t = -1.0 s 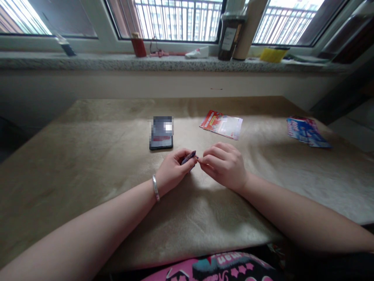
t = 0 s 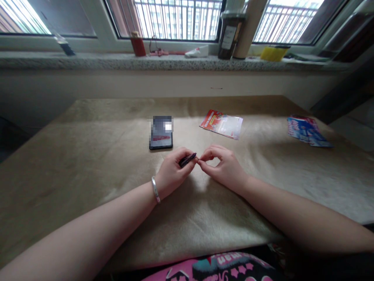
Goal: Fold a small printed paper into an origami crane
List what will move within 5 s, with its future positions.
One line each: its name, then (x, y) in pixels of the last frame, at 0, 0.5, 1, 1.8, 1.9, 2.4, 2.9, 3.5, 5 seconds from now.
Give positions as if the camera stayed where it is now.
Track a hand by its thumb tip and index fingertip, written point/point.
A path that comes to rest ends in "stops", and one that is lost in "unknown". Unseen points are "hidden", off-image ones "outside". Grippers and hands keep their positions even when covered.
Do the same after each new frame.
blue printed origami crane: (189, 159) (191, 158) (190, 159) (189, 158) (188, 157) (194, 154) (196, 155) (198, 155) (196, 152)
left hand: (197, 160)/(194, 164) (199, 158)/(193, 162) (200, 160)/(193, 164) (198, 160)/(193, 165) (199, 158)/(194, 163) (200, 159)/(197, 155) (197, 161)/(197, 160) (197, 159)/(191, 151) (194, 158)/(196, 154)
right hand: (200, 162)/(203, 165) (200, 161)/(201, 161) (200, 161)/(202, 162) (199, 163)/(202, 166) (199, 162)/(201, 165) (197, 163)/(197, 164) (199, 161)/(200, 165) (201, 157)/(200, 158) (201, 153)/(200, 156)

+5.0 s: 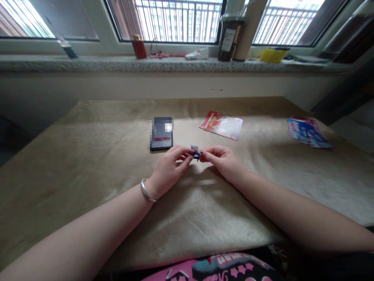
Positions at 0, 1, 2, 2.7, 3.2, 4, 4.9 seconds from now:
left hand: (193, 159)/(196, 155) (192, 154)/(196, 152) (194, 154)/(188, 154) (193, 153)/(188, 154) (196, 157)/(194, 158) (191, 155)/(188, 159) (191, 153)/(191, 156)
right hand: (200, 154)/(200, 157) (201, 154)/(200, 155) (202, 153)/(207, 155) (200, 155)/(205, 157) (197, 158)/(198, 159) (200, 157)/(205, 161) (200, 155)/(203, 157)

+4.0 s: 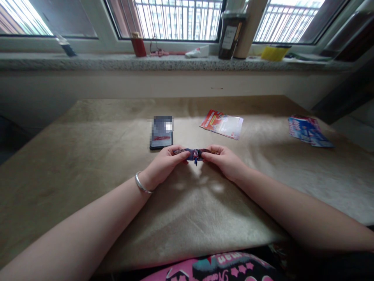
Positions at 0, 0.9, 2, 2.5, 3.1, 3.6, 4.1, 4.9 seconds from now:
blue printed origami crane: (196, 155) (196, 155) (197, 152) (197, 150) (196, 150) (197, 149) (197, 148) (198, 145)
left hand: (191, 153)/(188, 158) (191, 151)/(191, 154) (190, 149)/(190, 152) (188, 146)/(189, 152) (189, 149)/(190, 153) (189, 147)/(190, 153) (187, 147)/(188, 153) (184, 144)/(182, 155)
right hand: (200, 155)/(205, 159) (200, 153)/(203, 156) (201, 152)/(200, 151) (200, 150)/(200, 151) (202, 148)/(200, 150) (204, 139)/(201, 149) (204, 142)/(203, 147) (210, 136)/(205, 145)

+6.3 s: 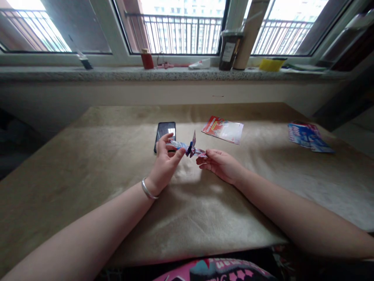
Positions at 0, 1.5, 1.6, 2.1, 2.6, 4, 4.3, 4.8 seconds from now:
blue printed origami crane: (191, 149) (205, 152) (202, 151) (191, 131) stops
left hand: (184, 149)/(173, 136) (193, 165)/(193, 165) (193, 167)/(194, 166) stops
right hand: (204, 150)/(201, 157) (205, 150)/(208, 151) (204, 150)/(208, 150) (193, 131)/(194, 131) (201, 132)/(200, 128) (224, 137)/(225, 141) (224, 138)/(225, 141) (227, 142)/(227, 145)

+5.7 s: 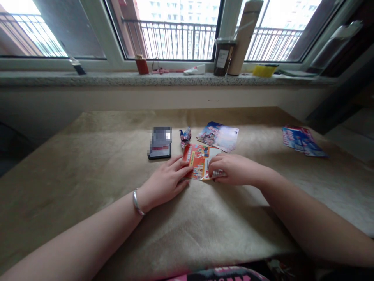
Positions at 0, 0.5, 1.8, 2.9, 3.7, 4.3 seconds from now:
orange and blue printed paper sheet: (203, 162) (202, 170) (201, 178) (199, 175) (195, 170) (195, 169)
left hand: (188, 181)/(194, 169) (190, 185)/(196, 181) (192, 184)/(201, 171) (187, 176)/(191, 172) (185, 174)/(189, 170) (186, 170)/(189, 169)
right hand: (218, 178)/(212, 178) (222, 174)/(218, 179) (202, 166)/(200, 164) (203, 168)/(198, 168) (199, 167)/(191, 161) (199, 166)/(191, 160)

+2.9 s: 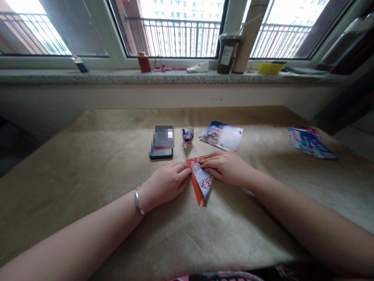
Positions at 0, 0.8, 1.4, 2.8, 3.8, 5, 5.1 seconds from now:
left hand: (189, 179)/(194, 174) (187, 176)/(191, 172) (188, 172)/(192, 171) (196, 176)/(198, 169) (201, 181)/(203, 168) (201, 181)/(208, 171) (200, 182)/(209, 173)
right hand: (206, 170)/(201, 170) (202, 169)/(194, 163) (201, 168)/(194, 162) (206, 168)/(200, 166) (205, 169)/(200, 166) (212, 173)/(209, 176) (212, 173)/(209, 176)

